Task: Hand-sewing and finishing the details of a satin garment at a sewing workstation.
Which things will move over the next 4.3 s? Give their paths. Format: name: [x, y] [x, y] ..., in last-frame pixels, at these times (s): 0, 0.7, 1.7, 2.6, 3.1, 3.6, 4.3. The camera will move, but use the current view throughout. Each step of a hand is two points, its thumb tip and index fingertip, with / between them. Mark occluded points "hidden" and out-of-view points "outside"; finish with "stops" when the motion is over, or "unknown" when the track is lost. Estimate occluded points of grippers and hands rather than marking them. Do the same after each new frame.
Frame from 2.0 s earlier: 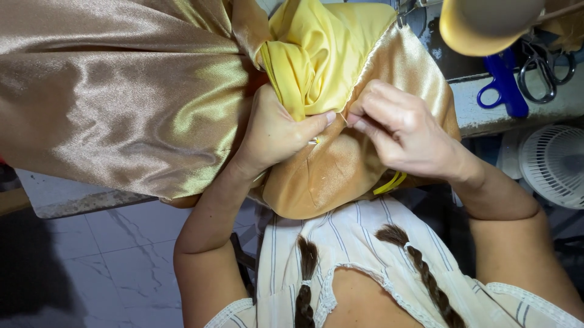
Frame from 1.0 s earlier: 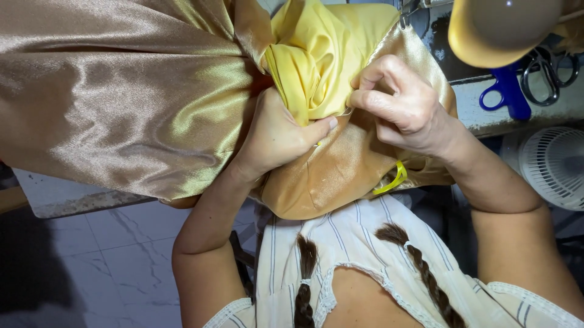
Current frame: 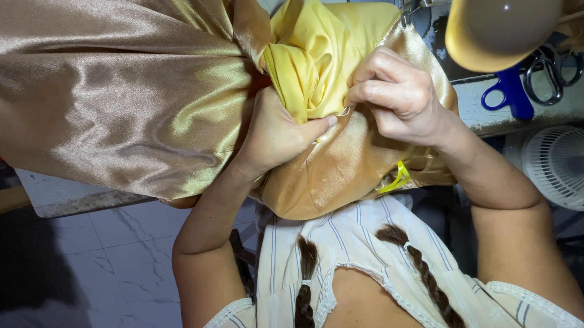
hand-sewing needle: [346, 108] hidden [345, 126] hidden hidden [347, 112] hidden
right hand: [371, 81]/[349, 100] [350, 129]/[339, 120] [371, 109]/[347, 144] [339, 122]/[339, 128] [356, 123]/[341, 113] [363, 105]/[358, 109] [349, 115]/[346, 113]

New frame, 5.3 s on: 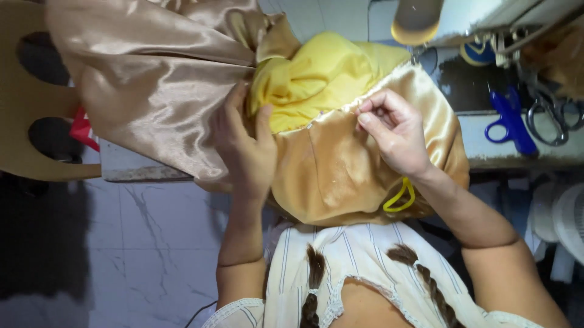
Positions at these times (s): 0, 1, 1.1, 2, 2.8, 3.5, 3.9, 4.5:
blue thread snips: [509, 123] [509, 123] [509, 123] [505, 114] [437, 134] [356, 119] [358, 118] [493, 105]
left hand: [266, 104]/[248, 90] [347, 115]/[349, 122] [346, 116]/[349, 123] [332, 122]/[337, 123] [325, 116]/[329, 118] [330, 116]/[330, 121] [335, 117]/[334, 122] [348, 131]/[346, 133]
right hand: [360, 114]/[360, 109] [358, 118]/[359, 122] [356, 119]/[358, 123] [503, 110]/[518, 94] [419, 129]/[446, 105] [349, 127]/[360, 103] [352, 127]/[363, 103] [472, 110]/[511, 85]

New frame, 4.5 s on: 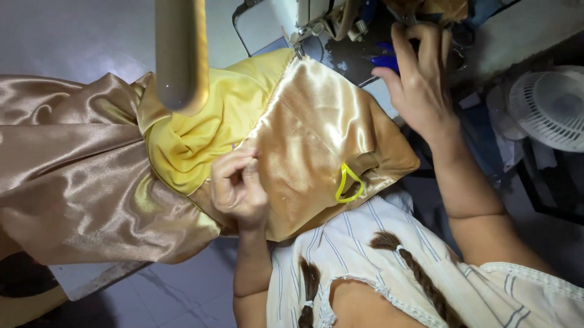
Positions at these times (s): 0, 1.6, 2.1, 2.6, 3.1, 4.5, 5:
blue thread snips: [386, 60] [438, 80] stops
length of pale sewing thread: hidden hidden hidden [405, 25] [397, 116] [423, 73] [417, 73]
left hand: [253, 159]/[252, 161] [196, 188]/[174, 183] [190, 184]/[185, 196] [202, 194]/[186, 202] [385, 249]/[409, 240] unknown
right hand: [370, 73]/[387, 37] [391, 5]/outside outside [392, 60]/[400, 78] [401, 247]/[401, 236] [490, 171]/[476, 190] [485, 114]/[482, 110]

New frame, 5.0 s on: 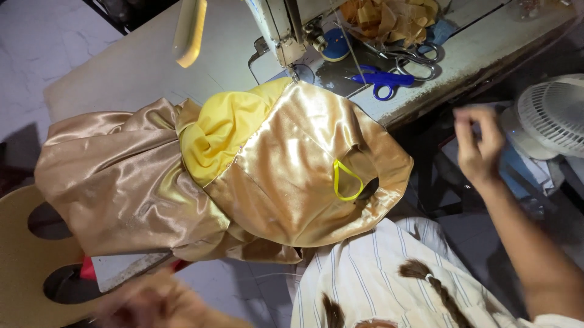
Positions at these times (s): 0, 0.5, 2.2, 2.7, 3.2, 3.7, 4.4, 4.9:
blue thread snips: [383, 80] [383, 80] hidden hidden hidden [368, 89] stops
length of pale sewing thread: [363, 80] hidden [345, 119] [352, 172] [333, 172] [321, 170] [317, 177] [316, 175]
left hand: [168, 274]/[161, 268] [308, 84]/[309, 82] [370, 210]/[363, 213] [364, 211]/[360, 214] [319, 170]/[321, 166] [310, 168]/[313, 165] [299, 160]/[296, 157] [300, 160]/[295, 155]
right hand: [462, 124]/[459, 121] [355, 180]/[340, 186] unknown

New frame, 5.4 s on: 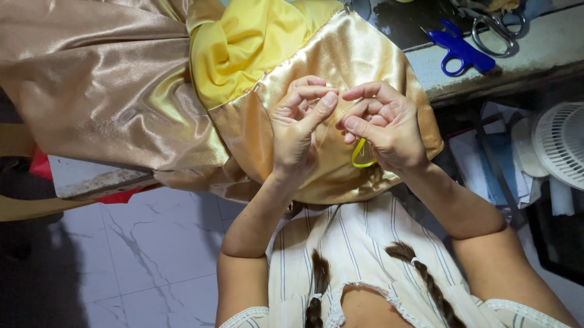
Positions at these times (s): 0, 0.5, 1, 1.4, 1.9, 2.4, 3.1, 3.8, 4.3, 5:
hand-sewing needle: [338, 91] hidden hidden hidden hidden hidden hidden hidden hidden [369, 84]
length of pale sewing thread: [345, 114] [348, 119] [341, 95] [351, 101] [354, 113] [356, 119] [366, 146] [468, 158] [325, 189] [270, 157]
left hand: [333, 93]/[331, 90] [324, 85]/[320, 82] [303, 62]/[297, 59] [307, 54]/[304, 51] [296, 46]/[293, 45] [283, 42]/[281, 41] [256, 33]/[254, 34] [82, 54]/[71, 66] [374, 98]/[373, 89] [368, 84]/[365, 85]
right hand: [344, 119]/[347, 96] [343, 122]/[348, 86] [363, 132]/[365, 101] [374, 141]/[372, 125] [385, 151]/[383, 139] [390, 159]/[387, 150] [407, 159]/[407, 157] outside/[583, 98] [415, 99]/[401, 64] [354, 116]/[351, 102]

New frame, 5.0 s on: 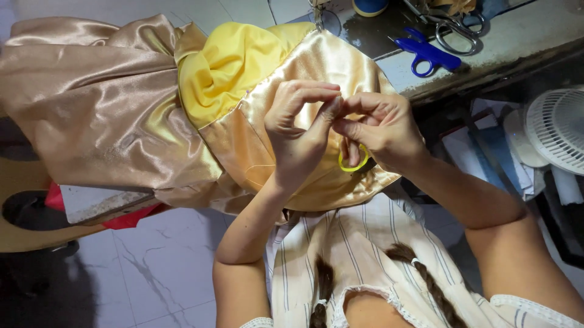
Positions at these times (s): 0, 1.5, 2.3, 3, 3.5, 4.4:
length of pale sewing thread: [260, 169] [308, 191] [330, 110] [335, 131] [342, 138] [344, 137]
left hand: [340, 95]/[336, 97] [346, 101]/[344, 100] [292, 69]/[291, 68] [275, 62]/[272, 62] [271, 64]/[269, 61] [269, 61]/[269, 58]
right hand: [336, 125]/[332, 113] [348, 120]/[333, 79] [372, 147]/[363, 104] [390, 159]/[382, 121] [397, 165]/[391, 131] [399, 168]/[392, 135]

